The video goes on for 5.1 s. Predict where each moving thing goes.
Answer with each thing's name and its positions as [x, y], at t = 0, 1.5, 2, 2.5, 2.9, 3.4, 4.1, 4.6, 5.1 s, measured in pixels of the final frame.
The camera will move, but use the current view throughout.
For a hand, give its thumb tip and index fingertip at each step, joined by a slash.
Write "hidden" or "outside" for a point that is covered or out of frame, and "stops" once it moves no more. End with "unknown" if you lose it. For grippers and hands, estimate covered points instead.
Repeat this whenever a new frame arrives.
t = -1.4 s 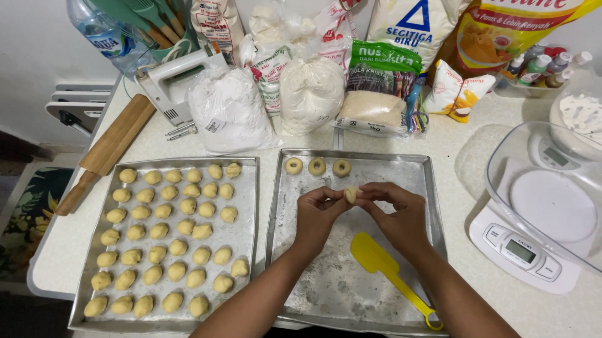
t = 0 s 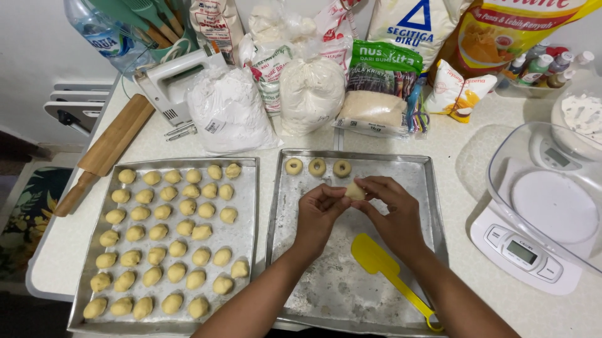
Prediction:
right hand: [355, 202]/[356, 180] [356, 200]/[356, 187] [361, 202]/[356, 193] [366, 196]/[366, 188] [355, 201]/[350, 184] [367, 193]/[362, 187] [357, 202]/[362, 187] [350, 209]/[351, 184] [355, 202]/[361, 182]

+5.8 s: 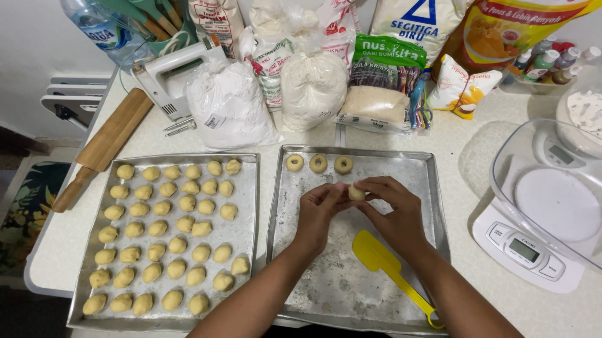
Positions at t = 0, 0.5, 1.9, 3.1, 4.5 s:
small pale yellow dough piece: [357, 192] [355, 192] [305, 162] [350, 188] [355, 186]
left hand: [348, 185]/[351, 187] [351, 185]/[349, 180] [300, 161]/[292, 138] [354, 191]/[355, 184] [364, 188]/[366, 187]
right hand: [354, 202]/[355, 185] [354, 198]/[354, 180] [366, 181]/[362, 168] [357, 190]/[350, 175] [353, 189]/[351, 177]

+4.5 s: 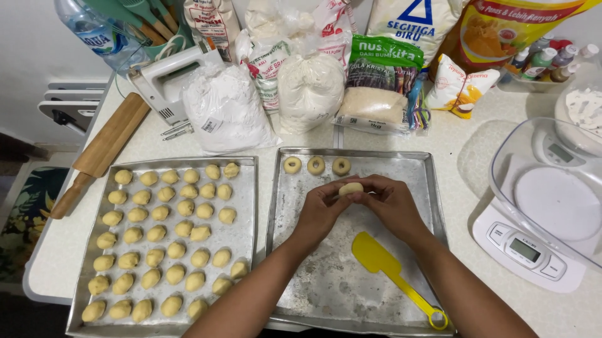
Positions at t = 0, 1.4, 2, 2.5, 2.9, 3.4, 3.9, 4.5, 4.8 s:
left hand: [359, 192]/[361, 190] [342, 182]/[358, 188] [342, 182]/[355, 188] [340, 179]/[354, 187] [349, 182]/[360, 191] [349, 183]/[363, 192] [351, 187]/[354, 195] [344, 183]/[352, 202] [351, 186]/[359, 201]
right hand: [349, 192]/[346, 181] [354, 188]/[346, 174] [352, 192]/[345, 181] [358, 184]/[349, 174] [356, 181]/[346, 180] [359, 184]/[351, 191] [345, 199]/[347, 193] [352, 190]/[352, 201] [358, 183]/[346, 200]

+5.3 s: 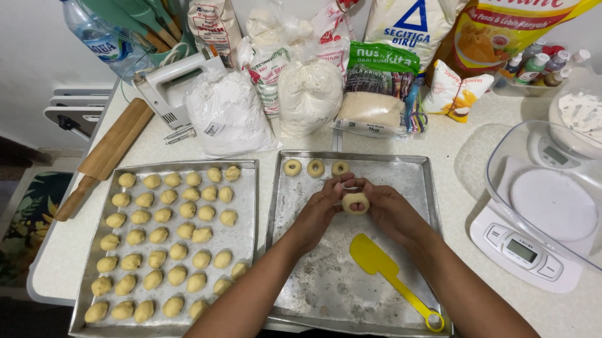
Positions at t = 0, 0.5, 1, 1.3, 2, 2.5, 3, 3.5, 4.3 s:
small pale yellow dough piece: [356, 203] [357, 210] [355, 202] [354, 192] [354, 195] [349, 191] [354, 195] [356, 194] [358, 198]
left hand: [343, 182]/[363, 186] [353, 192]/[365, 203] [345, 186]/[365, 197] [344, 183]/[360, 195] [344, 186]/[363, 187] [351, 192]/[354, 198] [356, 199]/[357, 203] [353, 194]/[359, 208] [346, 185]/[363, 205]
right hand: [367, 183]/[357, 208] [358, 190]/[354, 210] [358, 189]/[356, 209] [361, 175]/[346, 188] [345, 205]/[350, 176] [349, 191]/[343, 192] [354, 192]/[349, 203] [360, 191]/[352, 203] [367, 172]/[347, 201]

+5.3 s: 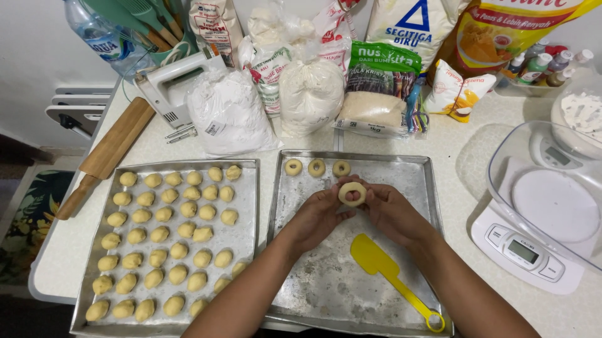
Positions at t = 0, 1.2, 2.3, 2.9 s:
right hand: [366, 181]/[344, 193] [356, 191]/[351, 177] [355, 193]/[347, 184] [353, 192]/[341, 182]

